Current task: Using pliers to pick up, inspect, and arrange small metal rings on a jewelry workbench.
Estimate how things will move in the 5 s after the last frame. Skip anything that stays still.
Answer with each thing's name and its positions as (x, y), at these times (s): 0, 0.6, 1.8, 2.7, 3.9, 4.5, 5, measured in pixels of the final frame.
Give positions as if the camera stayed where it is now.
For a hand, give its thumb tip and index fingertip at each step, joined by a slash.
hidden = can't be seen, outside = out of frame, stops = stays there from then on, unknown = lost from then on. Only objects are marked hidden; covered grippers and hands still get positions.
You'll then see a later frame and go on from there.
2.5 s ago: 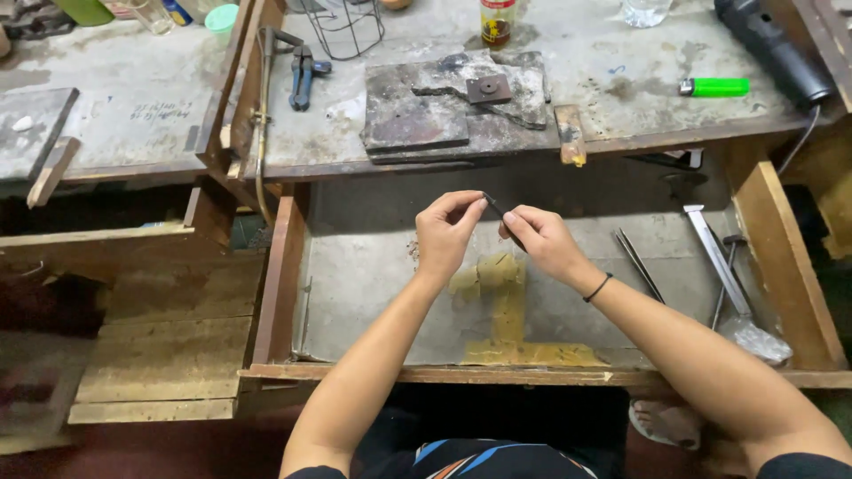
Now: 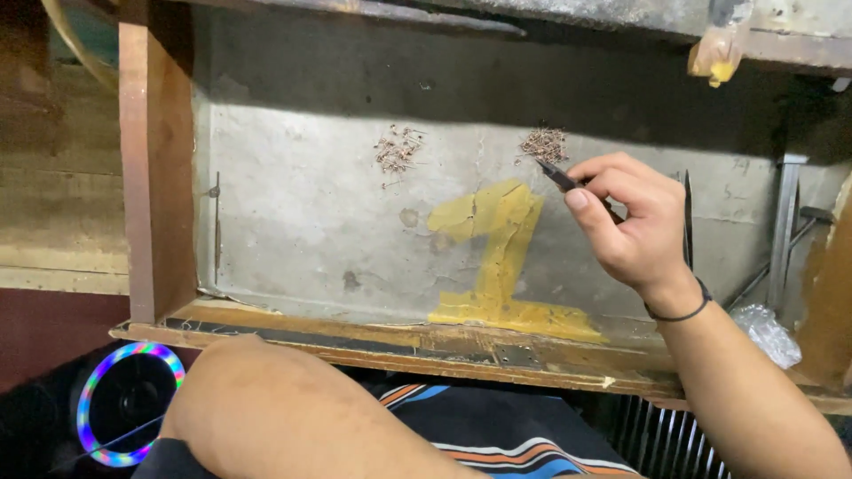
small dark pliers with brown handles: (580, 192) (543, 184) (527, 207) (527, 190) (560, 173) (569, 171) (587, 170)
left hand: (629, 473)/(624, 474) (474, 219)/(472, 217) unknown
right hand: (572, 181)/(585, 216) (533, 191)/(562, 202) (516, 210)/(543, 214) (521, 203)/(551, 202) (544, 181)/(578, 192) (553, 173)/(582, 186) (578, 174)/(590, 194)

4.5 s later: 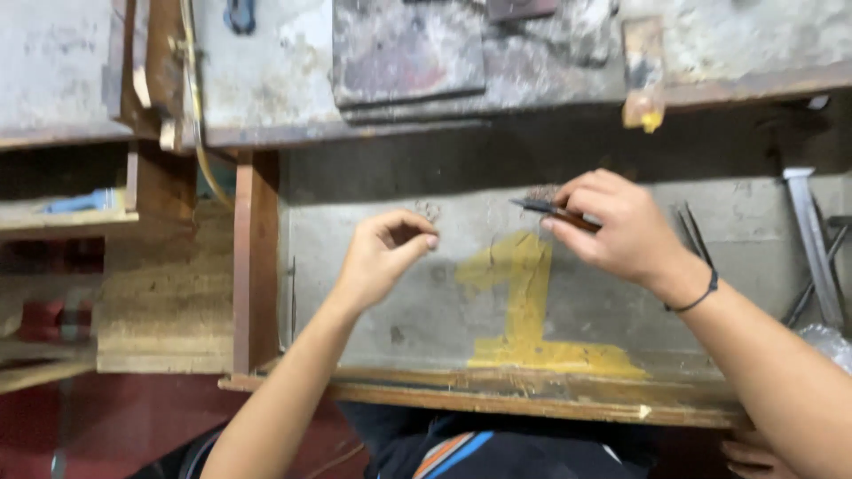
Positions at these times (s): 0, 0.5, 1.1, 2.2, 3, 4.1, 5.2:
tiny metal wire ring: hidden (516, 179) (515, 197) (514, 203) (513, 206) (509, 203) (516, 191)
left hand: (431, 235)/(434, 223) (509, 193)/(515, 180) (509, 204)/(511, 186) (511, 210)/(514, 189) (508, 211)/(503, 202) (508, 210)/(504, 201) (511, 203)/(511, 186)
right hand: (548, 217)/(576, 224) (558, 214)/(578, 228) (553, 216)/(571, 232) (555, 217)/(578, 244) (549, 218)/(573, 246) (545, 216)/(571, 238) (553, 204)/(572, 228)

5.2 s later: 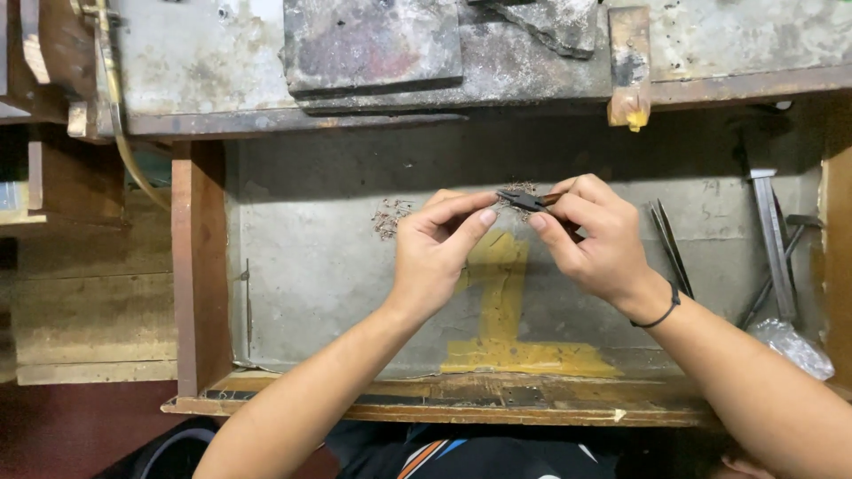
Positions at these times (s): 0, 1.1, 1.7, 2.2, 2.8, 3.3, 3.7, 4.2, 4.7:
small dark pliers with brown handles: (543, 206) (544, 217) (534, 212) (536, 210) (523, 219) (521, 224) (519, 223) (536, 225) (534, 224)
tiny metal wire ring: (498, 196) (495, 207) hidden hidden (506, 228) (507, 226) (512, 224) (495, 210) (490, 212)
left hand: (494, 210)/(494, 191) (498, 229)/(491, 201) (512, 255)/(507, 205) (516, 245)/(510, 217) (503, 230)/(503, 218) (503, 229)/(503, 219) (507, 227)/(506, 216) (496, 220)/(493, 204) (489, 223)/(488, 208)
right hand: (536, 210)/(555, 234) (534, 218)/(556, 240) (517, 233)/(525, 230) (519, 227)/(528, 240) (511, 243)/(517, 248) (509, 245)/(514, 249) (508, 245)/(513, 249) (537, 224)/(541, 261) (531, 229)/(543, 258)

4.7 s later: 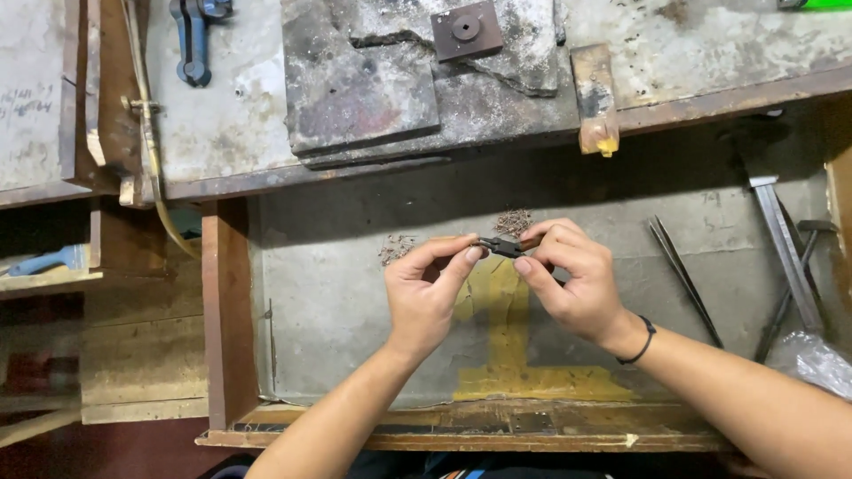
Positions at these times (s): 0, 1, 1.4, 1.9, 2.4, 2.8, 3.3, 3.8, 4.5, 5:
small dark pliers with brown handles: (522, 250) (521, 254) (521, 251) (525, 250) (523, 250) (522, 247) (506, 267) (513, 276) stops
right hand: (518, 255)/(535, 282) (517, 258)/(537, 289) (514, 255)/(534, 280) (513, 253)/(540, 274) (508, 254)/(537, 272) (514, 252)/(531, 272) (514, 263)/(526, 298) (525, 270)/(520, 310) (514, 272)/(544, 310) (526, 269)/(549, 304)

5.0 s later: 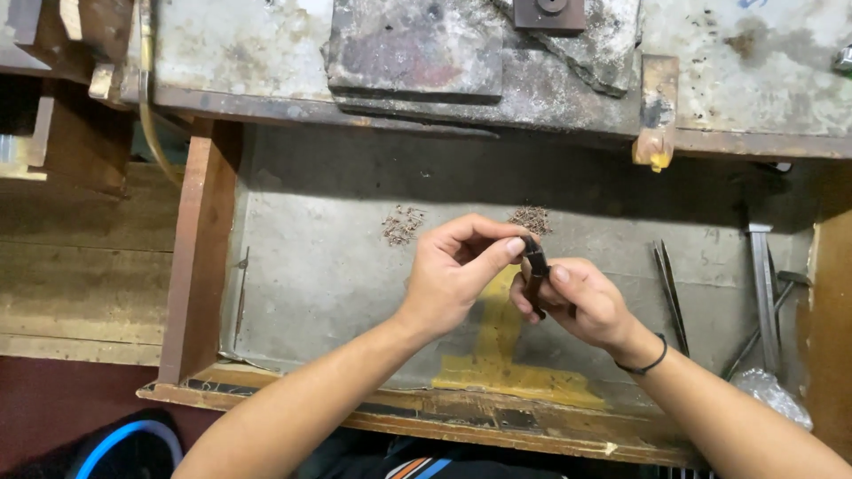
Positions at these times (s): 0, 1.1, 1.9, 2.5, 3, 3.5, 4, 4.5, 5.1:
small dark pliers with brown handles: (538, 271) (539, 256) (542, 263) (541, 259) (544, 250) (538, 256) (542, 262) (559, 290) (568, 325)
tiny metal wire ring: hidden hidden hidden hidden hidden hidden hidden (541, 269) (542, 307)
left hand: (520, 239)/(523, 223) (516, 240)/(516, 228) (518, 245)/(522, 230) (518, 248)/(518, 236) (511, 242)/(511, 230) (518, 243)/(522, 227) (524, 244)/(526, 228) (536, 276)/(548, 257) (537, 316)/(554, 300)
right hand: (553, 266)/(565, 306) (543, 256)/(530, 288) (550, 263)/(568, 301) (547, 264)/(560, 301) (544, 255)/(560, 294) (546, 259)/(566, 301) (551, 264)/(573, 303) (570, 293)/(590, 325) (574, 321)/(603, 353)

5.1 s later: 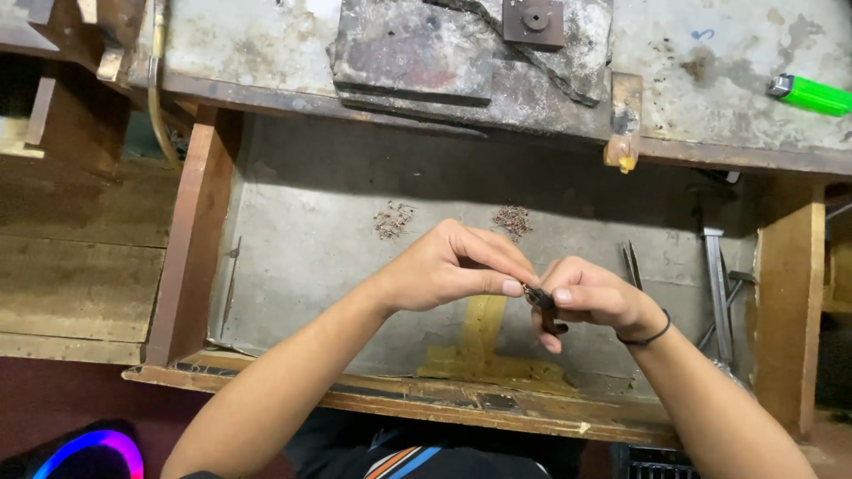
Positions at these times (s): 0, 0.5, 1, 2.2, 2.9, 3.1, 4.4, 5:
small dark pliers with brown handles: (547, 307) (550, 311) (541, 250) (525, 242) (514, 265) (491, 264) (460, 227) (446, 215)
tiny metal wire ring: (524, 287) (525, 293) hidden (505, 219) hidden hidden (437, 177) hidden
left hand: (521, 292)/(537, 277) (521, 297)/(537, 284) (507, 228)/(512, 210) (501, 221)/(506, 211) (501, 218)/(517, 223) (450, 185)/(471, 228) (472, 214)/(491, 251) (444, 191)/(457, 227)
right hand: (553, 301)/(578, 334) (550, 298)/(590, 325) (554, 258)/(553, 294) (529, 243)/(536, 279) (498, 274)/(511, 273) (499, 272)/(494, 268) (485, 298)/(489, 284) (593, 200)/(606, 190)

